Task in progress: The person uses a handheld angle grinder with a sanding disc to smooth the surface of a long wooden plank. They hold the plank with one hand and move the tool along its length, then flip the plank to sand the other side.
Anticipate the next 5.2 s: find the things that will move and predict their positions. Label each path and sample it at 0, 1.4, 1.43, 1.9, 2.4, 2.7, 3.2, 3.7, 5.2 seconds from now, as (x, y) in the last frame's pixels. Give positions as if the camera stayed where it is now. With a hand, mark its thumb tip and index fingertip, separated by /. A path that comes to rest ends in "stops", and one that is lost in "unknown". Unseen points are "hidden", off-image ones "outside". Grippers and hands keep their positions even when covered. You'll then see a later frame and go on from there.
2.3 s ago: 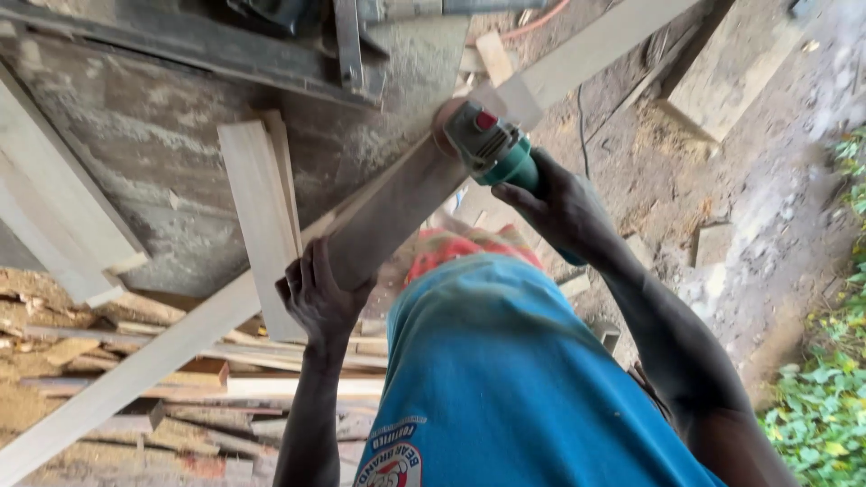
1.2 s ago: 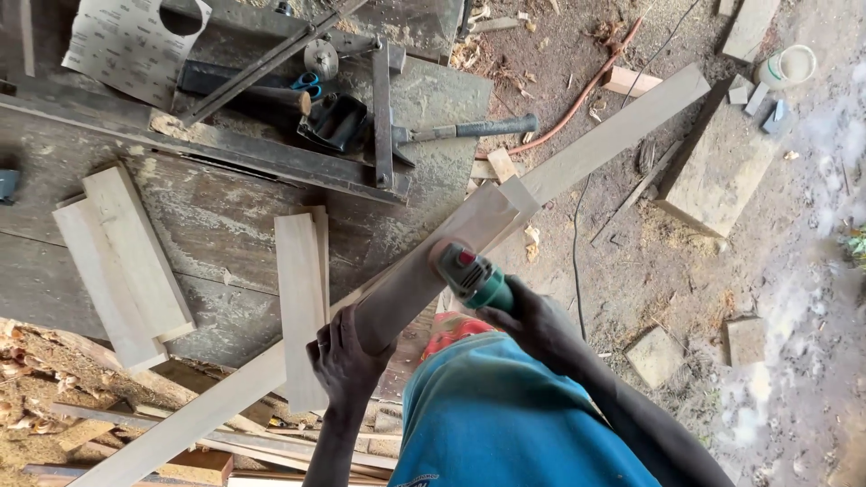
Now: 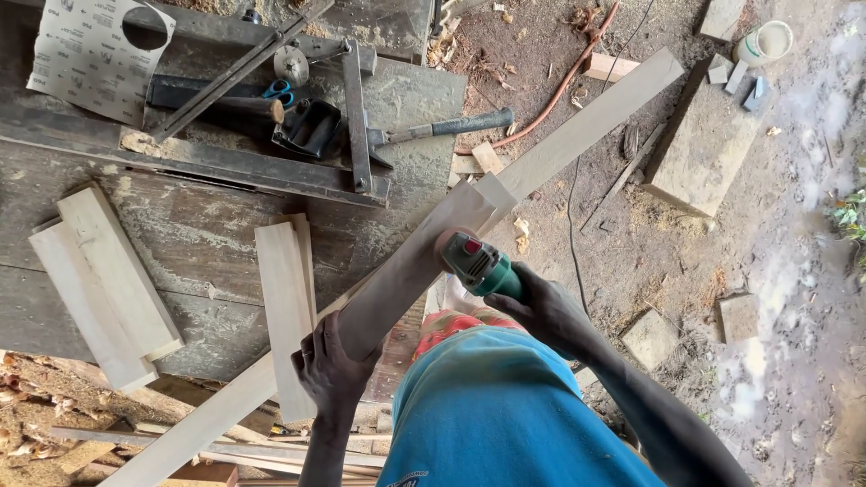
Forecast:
green angle grinder: (484, 268) (492, 268) (490, 270) (434, 315) (444, 275) (470, 241) (500, 226) (441, 300) (440, 311)
left hand: (384, 336)/(334, 312) (388, 343)/(332, 317) (388, 342)/(332, 317) (371, 348)/(336, 318) (374, 341)/(334, 320) (376, 340)/(332, 318) (377, 339)/(332, 319) (378, 340)/(334, 316) (366, 345)/(334, 317)
right hand: (488, 301)/(493, 276) (480, 294)/(498, 282) (479, 297)/(496, 284) (431, 352)/(448, 312) (441, 311)/(459, 284) (465, 276)/(486, 260) (487, 246)/(507, 244) (441, 330)/(462, 296) (444, 344)/(460, 304)

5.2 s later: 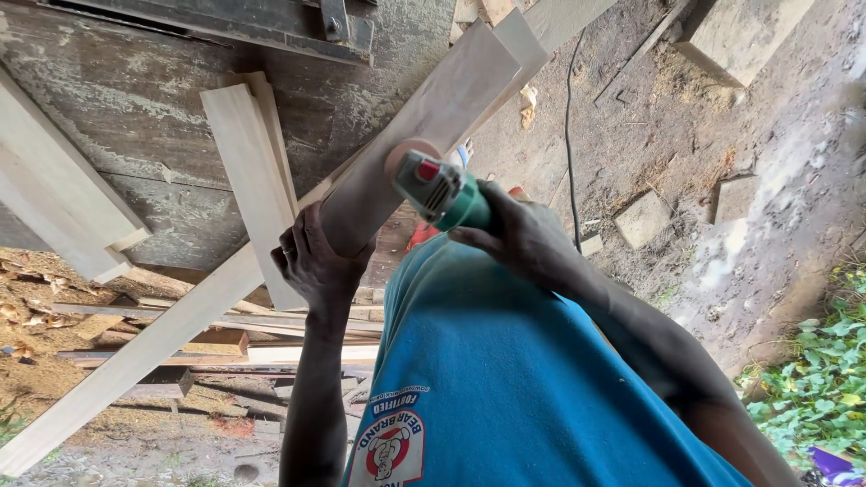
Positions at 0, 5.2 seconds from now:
short pinkish wooden plank: (417, 133) (245, 187)
short yellowish wooden plank: (64, 160) (115, 169)
left hand: (360, 232)/(319, 201) (131, 213)/(117, 172)

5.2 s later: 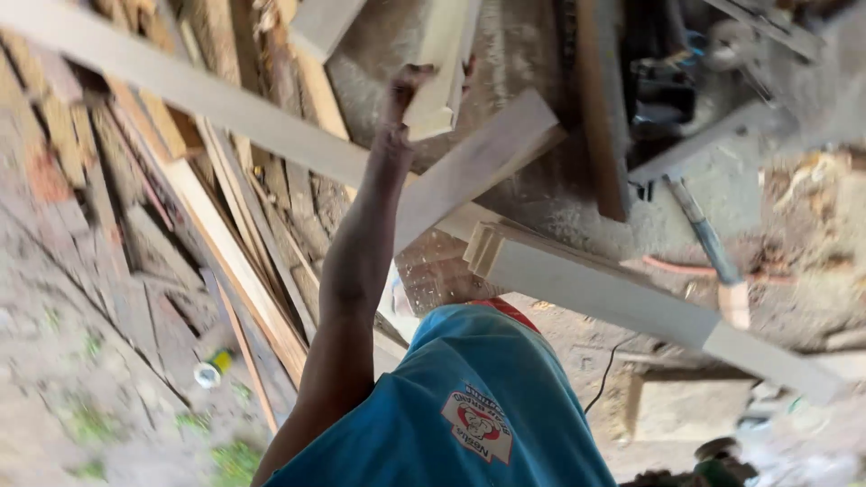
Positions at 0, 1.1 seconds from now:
short yellowish wooden plank: (442, 61) (618, 305)
left hand: (420, 94)/(450, 69) (542, 310)/(583, 271)

